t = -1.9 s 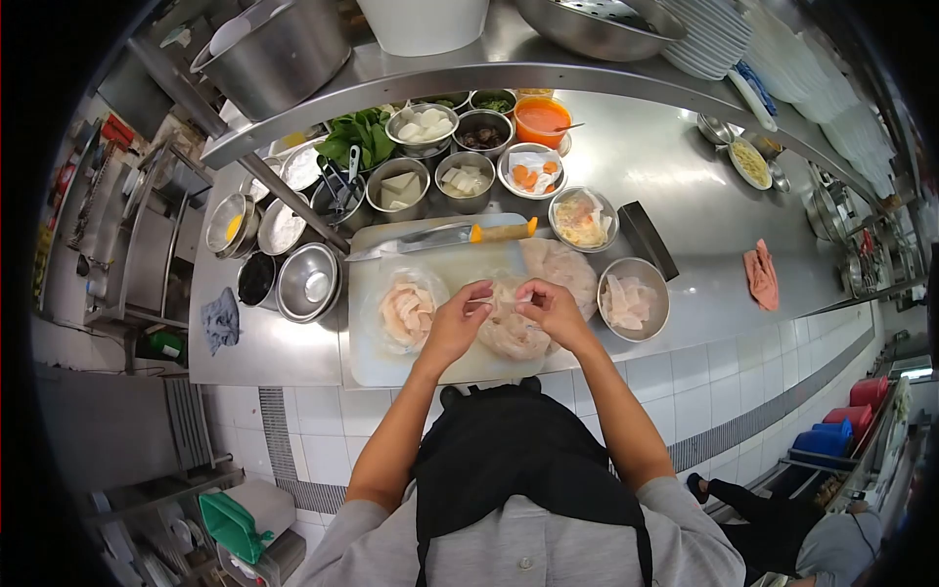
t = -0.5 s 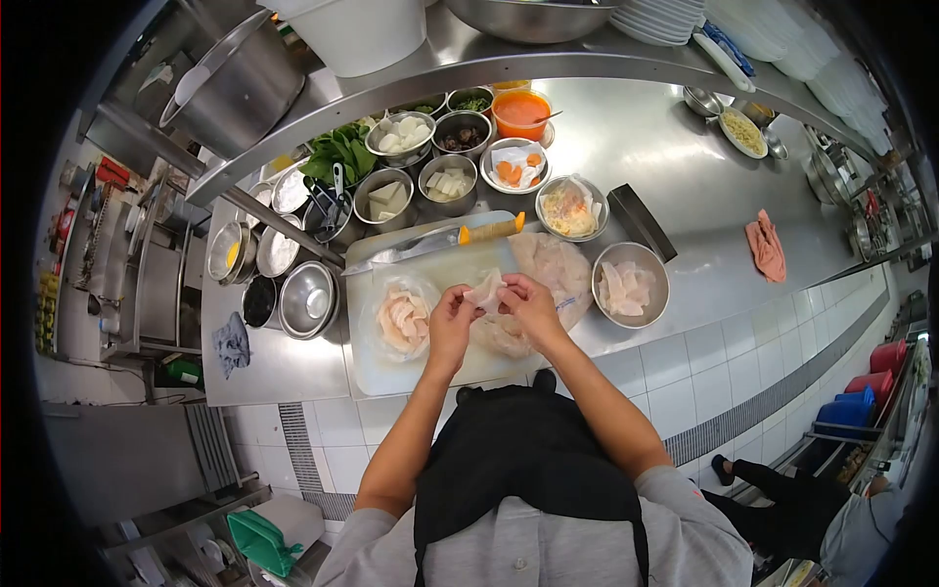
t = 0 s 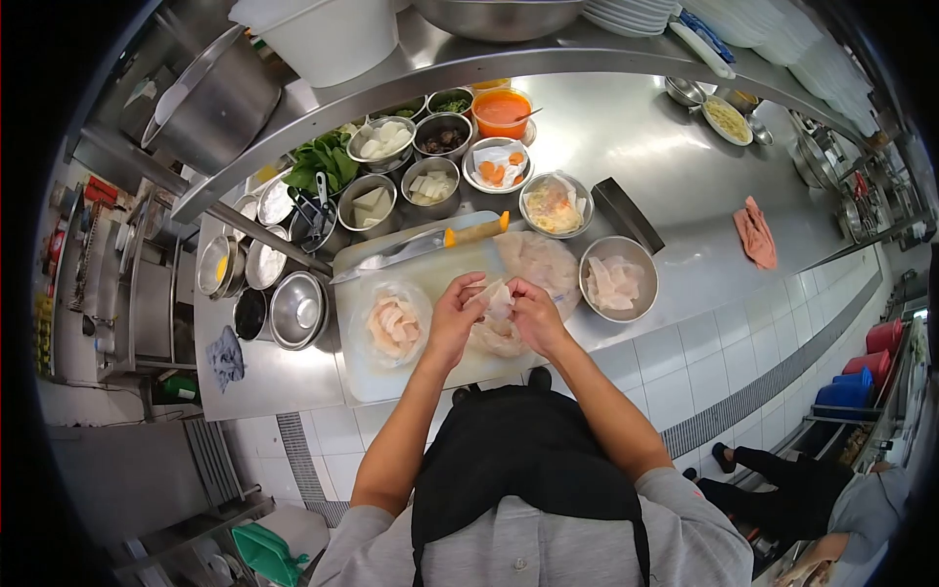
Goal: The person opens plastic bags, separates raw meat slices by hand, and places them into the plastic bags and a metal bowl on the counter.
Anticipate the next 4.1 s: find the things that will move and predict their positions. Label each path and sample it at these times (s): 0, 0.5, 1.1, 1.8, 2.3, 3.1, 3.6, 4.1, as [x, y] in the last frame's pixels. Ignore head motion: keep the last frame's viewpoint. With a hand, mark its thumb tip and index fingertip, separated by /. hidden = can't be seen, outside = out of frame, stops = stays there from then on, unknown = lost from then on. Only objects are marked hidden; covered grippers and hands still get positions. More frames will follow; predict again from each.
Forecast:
clear plastic bag of raw meat slices: [497, 330] [497, 330] [503, 312] [495, 317] [496, 313] [488, 301] [481, 307] [481, 307]
raw meat slice: [494, 299] [504, 299] [616, 263] hidden hidden hidden hidden hidden
raw meat slice: hidden hidden hidden hidden hidden [450, 303] [386, 313] [382, 315]
raw meat slice: hidden hidden hidden hidden hidden hidden [501, 303] [551, 296]
left hand: [484, 299]/[482, 278] [505, 303]/[496, 280] [503, 332]/[505, 301] [492, 336]/[489, 310] [483, 354]/[487, 326] [445, 311]/[451, 274] [383, 326]/[381, 302] [381, 321]/[377, 308]
right hand: [509, 303]/[504, 295] [502, 305]/[501, 291] [633, 247]/[627, 242] [514, 346]/[507, 328] [518, 349]/[521, 336] [486, 330]/[473, 312] [497, 298]/[492, 290] [548, 295]/[549, 283]

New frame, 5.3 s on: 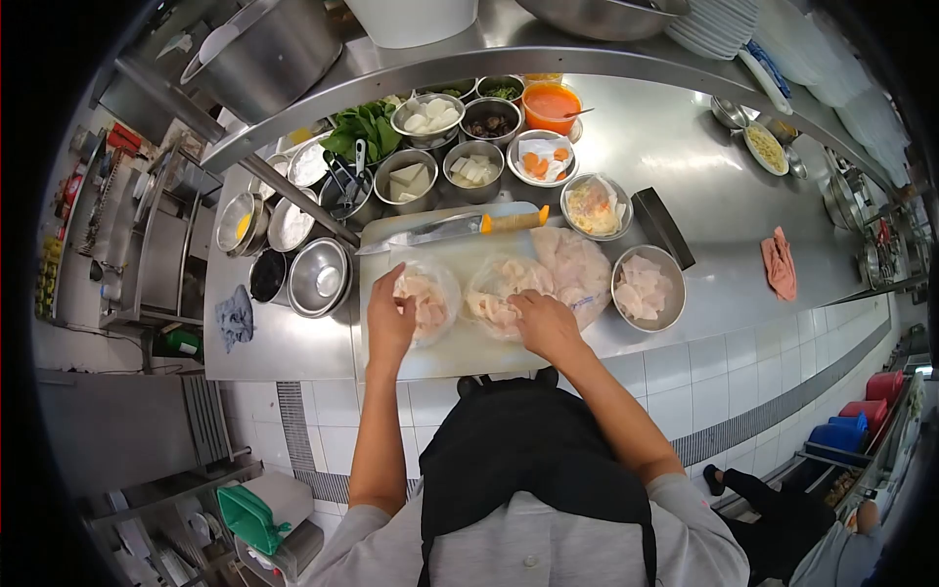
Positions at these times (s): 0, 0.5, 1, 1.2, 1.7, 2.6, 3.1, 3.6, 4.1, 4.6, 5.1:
raw meat slice: hidden [495, 302] [506, 298] [528, 301] [654, 290] hidden hidden hidden hidden hidden hidden
raw meat slice: hidden hidden hidden hidden hidden [515, 314] [523, 312] [518, 311] [528, 310] [491, 295] [412, 307]
left hand: [411, 298]/[402, 264] [484, 315]/[485, 288] [492, 291]/[495, 287] [507, 299]/[506, 290] [495, 326]/[496, 301] [510, 323]/[510, 305] [519, 326]/[520, 308] [506, 315]/[510, 301] [518, 315]/[515, 292] [478, 302]/[479, 290] [414, 323]/[405, 301]
right hand: [518, 321]/[514, 300] [498, 314]/[499, 298] [513, 304]/[510, 292] [548, 303]/[547, 291] [670, 290]/[667, 282] [525, 322]/[521, 308] [534, 318]/[534, 315] [526, 321]/[524, 304] [529, 318]/[530, 308] [523, 312]/[523, 296] [531, 302]/[526, 286]

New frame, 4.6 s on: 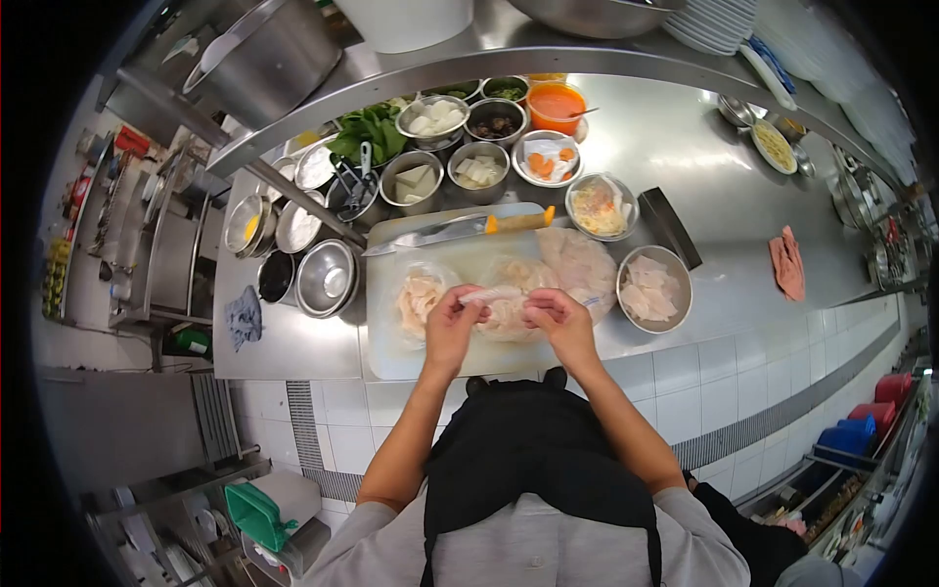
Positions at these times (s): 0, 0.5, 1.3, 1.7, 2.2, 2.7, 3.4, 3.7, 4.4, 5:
clear plastic bag of raw meat slices: [509, 298] [506, 301] [502, 302] [502, 302] [511, 302] [511, 299] [510, 321] [510, 321] [505, 310] [509, 310]
raw meat slice: [494, 296] [418, 308] [417, 299] [422, 304] hidden hidden hidden hidden hidden hidden
raw meat slice: hidden hidden hidden hidden hidden [506, 318] [498, 293] [474, 296] hidden hidden
left hand: [481, 303]/[483, 291] [419, 324]/[411, 302] [410, 316]/[403, 298] [430, 312]/[427, 293] [470, 322]/[468, 300] [496, 324]/[497, 308] [468, 292]/[472, 269] [471, 303]/[472, 278] [480, 325]/[482, 303] [488, 318]/[489, 309]
right hand: [527, 313]/[527, 297] [535, 303]/[530, 287] [514, 315]/[508, 286] [515, 324]/[517, 294] [514, 323]/[510, 305] [512, 319]/[508, 310] [517, 291]/[511, 273] [505, 273]/[499, 256] [532, 307]/[531, 301] [545, 307]/[542, 289]

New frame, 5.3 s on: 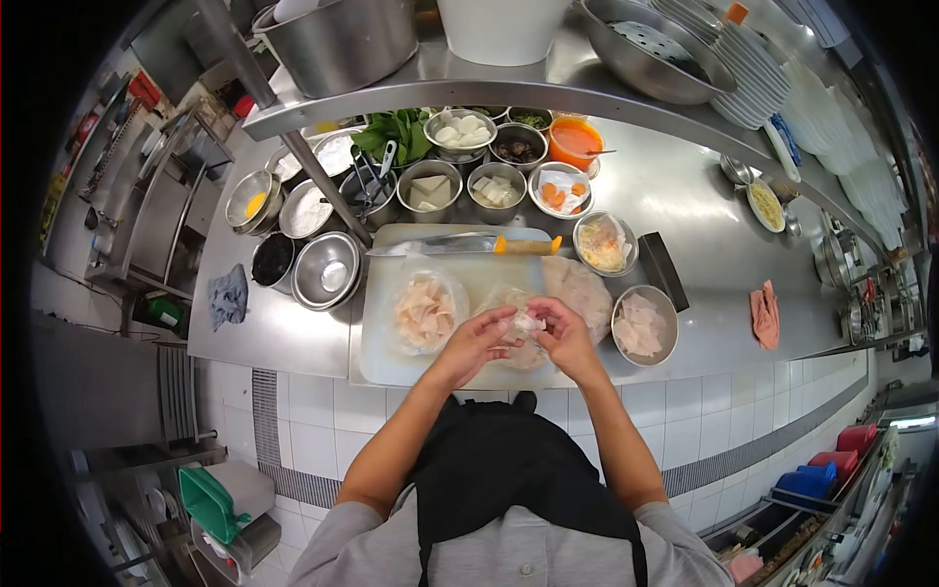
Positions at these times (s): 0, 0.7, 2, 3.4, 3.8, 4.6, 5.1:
raw meat slice: [521, 323] [470, 324] [432, 312] hidden hidden hidden hidden
raw meat slice: hidden hidden hidden [442, 303] [412, 303] hidden hidden
left hand: [505, 326]/[512, 314] [469, 322]/[464, 295] [434, 320]/[436, 298] [441, 301]/[434, 291] [412, 313]/[411, 293] [459, 329]/[463, 309] [475, 326]/[472, 299]
right hand: [530, 334]/[527, 309] [491, 344]/[491, 318] [524, 339]/[519, 332] [526, 306]/[517, 289] [525, 322]/[525, 302] [517, 306]/[515, 288] [527, 313]/[520, 298]

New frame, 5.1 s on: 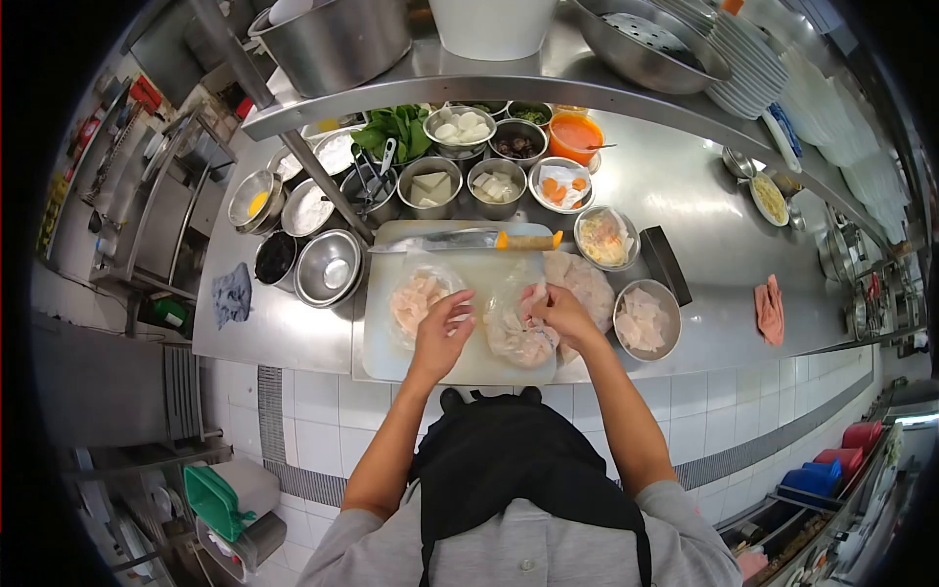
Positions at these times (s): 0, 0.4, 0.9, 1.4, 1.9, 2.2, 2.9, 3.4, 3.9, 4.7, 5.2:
raw meat slice: [534, 298] [527, 306] [531, 309] [519, 316] [524, 315] [517, 319] [426, 291] hidden hidden hidden hidden
left hand: [475, 320]/[471, 293] [520, 312]/[523, 299] [521, 318]/[520, 303] [519, 320]/[514, 302] [526, 322]/[527, 307] [523, 331]/[528, 315] [432, 301]/[420, 272] [517, 346]/[517, 313] [510, 324]/[502, 301] [495, 300]/[497, 284] [476, 321]/[473, 281]
right hand: [528, 308]/[520, 293] [530, 317]/[520, 287] [544, 304]/[536, 280] [534, 320]/[530, 302] [535, 318]/[530, 302] [531, 324]/[520, 309] [541, 329]/[537, 310] [528, 323]/[526, 294] [553, 312]/[544, 308] [513, 307]/[521, 298] [526, 311]/[524, 296]

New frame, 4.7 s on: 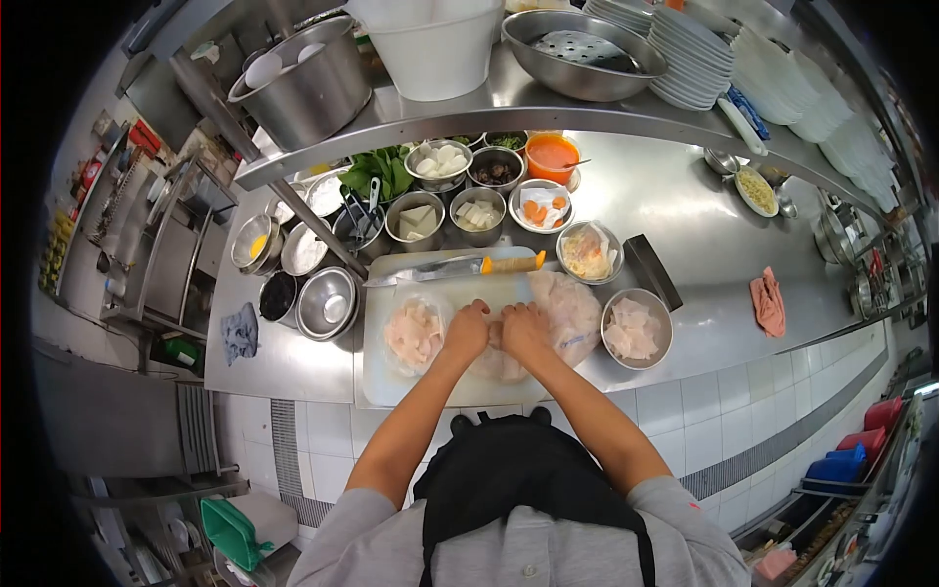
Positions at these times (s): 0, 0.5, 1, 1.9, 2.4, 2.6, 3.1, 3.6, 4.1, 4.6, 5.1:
raw meat slice: hidden [460, 331] [405, 350] [460, 352] [624, 339] [643, 326] [631, 338] hidden hidden hidden hidden
raw meat slice: hidden hidden hidden hidden hidden hidden hidden hidden [485, 320] [502, 322] [461, 329]
left hand: [484, 323]/[485, 308] [462, 343]/[457, 306] [413, 358]/[399, 330] [464, 358]/[465, 337] [502, 354]/[504, 331] [499, 365]/[509, 336] [498, 362]/[495, 348] [503, 344]/[502, 323] [486, 329]/[488, 312] [496, 329]/[498, 308] [459, 321]/[460, 313]
right hand: [501, 328]/[509, 319] [512, 331]/[510, 317] [505, 333]/[498, 320] [472, 354]/[472, 344] [614, 341]/[614, 333] [661, 331]/[654, 324] [635, 344]/[629, 335] [527, 372]/[526, 349] [538, 374]/[540, 356] [505, 334]/[511, 316] [500, 353]/[493, 329]

